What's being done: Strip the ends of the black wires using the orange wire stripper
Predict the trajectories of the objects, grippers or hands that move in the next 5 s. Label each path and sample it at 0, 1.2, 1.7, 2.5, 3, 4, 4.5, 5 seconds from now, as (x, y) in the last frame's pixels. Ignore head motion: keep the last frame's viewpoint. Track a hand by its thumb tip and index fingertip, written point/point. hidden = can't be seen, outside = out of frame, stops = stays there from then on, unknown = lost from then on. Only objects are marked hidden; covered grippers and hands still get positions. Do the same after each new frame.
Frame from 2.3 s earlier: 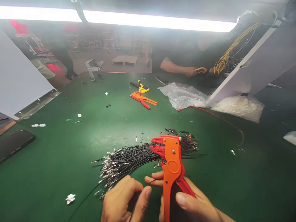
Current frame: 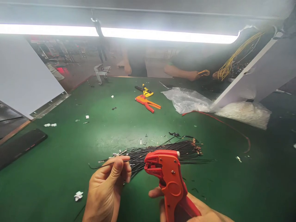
orange and red wire stripper: (172, 182) (170, 185) (168, 186) (167, 187) (167, 188) (167, 187) (167, 189) (168, 192)
single black wire: (116, 160) (122, 165) (121, 168) (115, 174) (115, 175) stops
left hand: (125, 160)/(126, 160) (129, 162)/(132, 169) (134, 168)/(132, 172) (135, 172)/(135, 178) (134, 172)/(134, 178) (137, 171)/(135, 178) (136, 171)/(135, 178) (135, 174)/(134, 182)
right hand: (143, 198)/(134, 168) (142, 202)/(136, 159) (153, 210)/(134, 181) (154, 206)/(138, 193) (139, 192)/(129, 188) (155, 203)/(146, 206) unknown

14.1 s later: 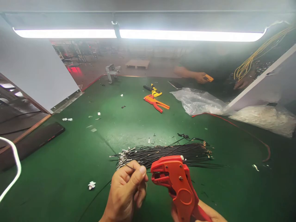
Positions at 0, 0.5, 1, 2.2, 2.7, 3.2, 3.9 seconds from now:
orange and red wire stripper: hidden hidden (180, 185) (183, 185) (184, 184) (182, 186) (181, 191)
single black wire: (123, 162) (133, 164) (133, 164) (131, 165) (133, 166) (134, 166) (136, 167)
left hand: (146, 165)/(142, 182) (146, 162)/(147, 175) (144, 157)/(150, 171) (147, 161)/(148, 176) (150, 162)/(152, 175) (150, 165)/(152, 180) (150, 165)/(142, 180)

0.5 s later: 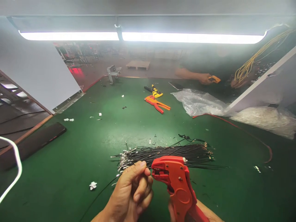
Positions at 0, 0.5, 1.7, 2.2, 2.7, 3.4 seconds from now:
orange and red wire stripper: hidden (181, 186) (184, 185) (185, 184) (184, 187) (183, 192)
left hand: (148, 162)/(148, 176) (146, 158)/(151, 171) (149, 161)/(150, 176) (151, 162)/(154, 175) (152, 166)/(153, 181) (152, 166)/(144, 181)

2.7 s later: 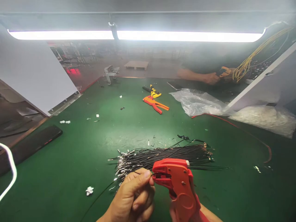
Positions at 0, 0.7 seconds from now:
left hand: (150, 170)/(151, 186) (150, 170)/(142, 186)
right hand: (187, 214)/(172, 207) (175, 175)/(156, 188)

